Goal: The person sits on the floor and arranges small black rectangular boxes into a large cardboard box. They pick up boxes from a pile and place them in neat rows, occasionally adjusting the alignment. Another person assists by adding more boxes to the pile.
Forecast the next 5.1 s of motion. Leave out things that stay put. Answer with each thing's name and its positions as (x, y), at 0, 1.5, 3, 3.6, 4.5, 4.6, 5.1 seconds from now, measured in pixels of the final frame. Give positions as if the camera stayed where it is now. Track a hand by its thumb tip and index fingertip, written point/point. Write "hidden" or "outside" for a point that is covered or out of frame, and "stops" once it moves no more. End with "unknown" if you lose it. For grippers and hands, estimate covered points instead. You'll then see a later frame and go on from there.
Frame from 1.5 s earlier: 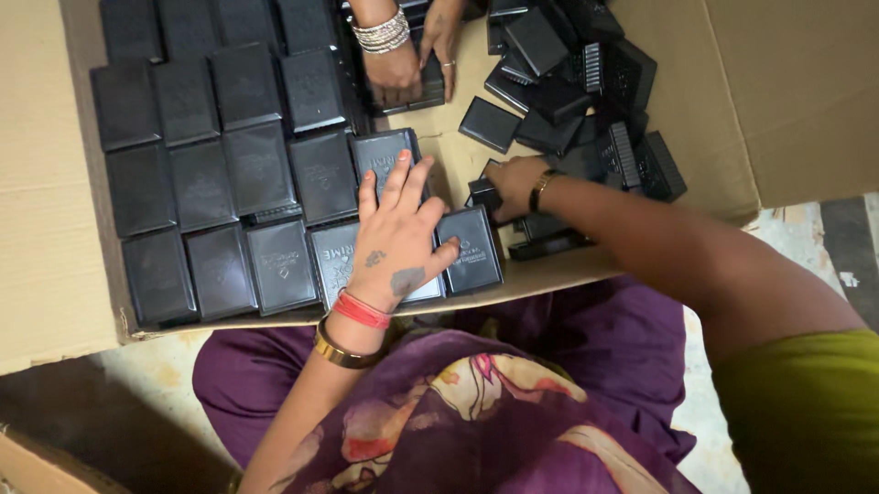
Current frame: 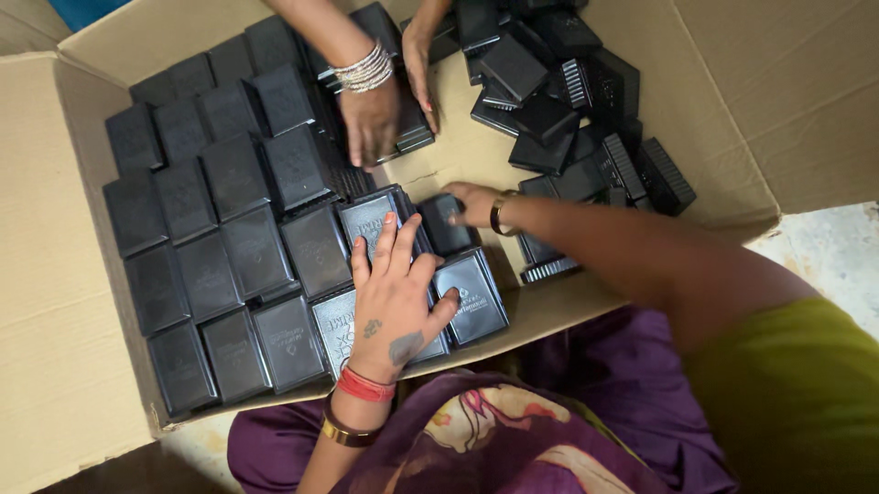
small black box: hidden (550, 246) (442, 220) stops
small black box: hidden hidden hidden (553, 202) (553, 202) (554, 202) (485, 151)
right hand: (441, 219)/(437, 177) (556, 235)/(543, 216) (523, 192)/(515, 166) (542, 192)/(541, 153) (492, 185)/(504, 163) (539, 202)/(536, 182) (495, 153)/(489, 124)

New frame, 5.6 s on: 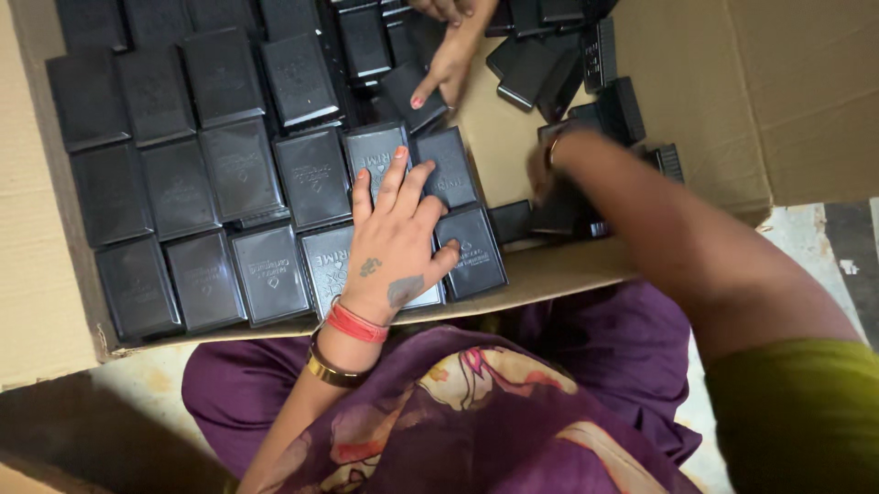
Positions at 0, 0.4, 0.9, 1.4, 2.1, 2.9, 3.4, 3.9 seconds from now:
small black box: hidden (562, 148) (474, 159) (450, 167) stops
small black box: hidden hidden hidden hidden (554, 154) (554, 159) (507, 237) (508, 224)
small black box: hidden hidden hidden hidden hidden hidden (552, 93) (553, 70)
left hand: (454, 247)/(437, 220) (456, 247)/(439, 218) (456, 248)/(439, 177) stops
right hand: (537, 188)/(543, 164) (534, 218)/(532, 199) (462, 141)/(451, 104) (473, 146)/(472, 147) (510, 226)/(511, 215) (542, 168)/(534, 135) (469, 208)/(472, 191) (547, 96)/(558, 71)

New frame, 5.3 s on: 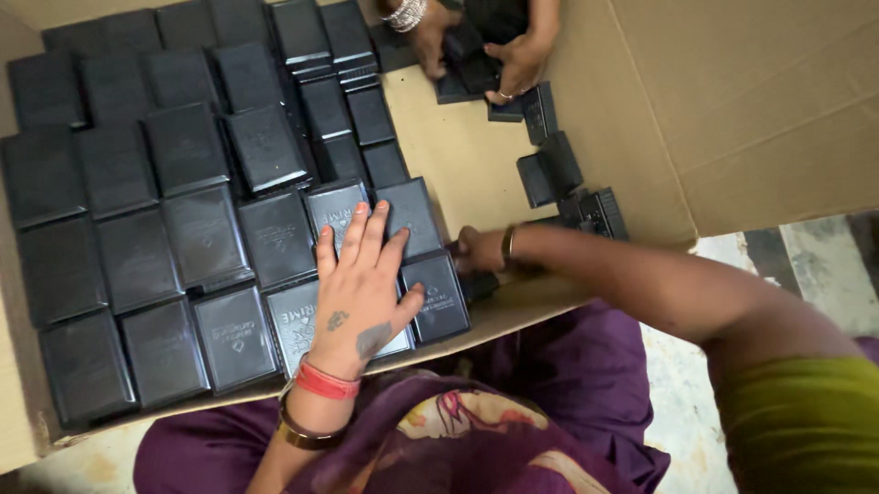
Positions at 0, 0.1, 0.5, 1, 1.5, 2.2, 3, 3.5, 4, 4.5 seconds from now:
small black box: hidden hidden (518, 249) (487, 193) (472, 275) (472, 275) hidden hidden hidden hidden
small black box: (536, 180) (536, 180) (536, 180) (536, 180) (536, 180) (494, 213) (476, 275) hidden hidden hidden
small black box: (560, 163) (560, 163) (560, 163) (560, 163) (560, 163) (549, 162) (538, 160) (475, 261) (478, 270) (478, 270)
left hand: (420, 290)/(403, 232) (421, 289)/(403, 232) (422, 288)/(403, 230) (426, 288)/(408, 232) (422, 292)/(405, 235) (422, 293)/(406, 238) (421, 294)/(411, 233) (421, 290)/(411, 236) (432, 288)/(407, 229) (492, 354)/(466, 278)
right hand: (461, 269)/(472, 244) (474, 256)/(487, 248) (511, 233)/(512, 223) (495, 190)/(495, 163) (476, 216)/(477, 206) (501, 197)/(507, 177) (526, 189)/(530, 153) (507, 264)/(475, 215) (502, 224)/(491, 189) (551, 209)/(557, 194)

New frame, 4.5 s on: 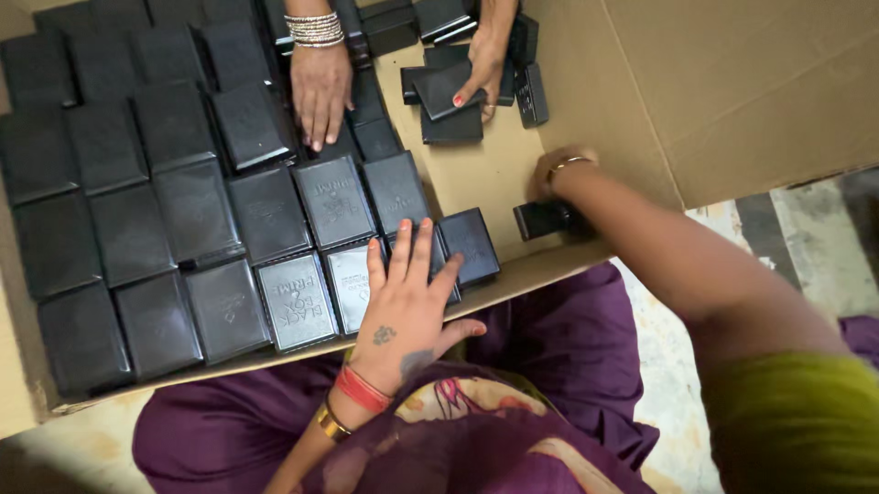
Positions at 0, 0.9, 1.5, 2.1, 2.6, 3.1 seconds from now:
small black box: hidden (510, 197) (476, 168) (467, 175) (476, 175) (482, 238)
left hand: (483, 328)/(456, 254) (489, 308)/(455, 233) (486, 313)/(464, 254) (487, 325)/(466, 266) (491, 339)/(459, 284) (493, 326)/(460, 280)
right hand: (545, 191)/(552, 177) (515, 196)/(515, 191) (498, 154)/(478, 158) (485, 161)/(469, 163) (494, 167)/(479, 173) (498, 240)/(507, 236)

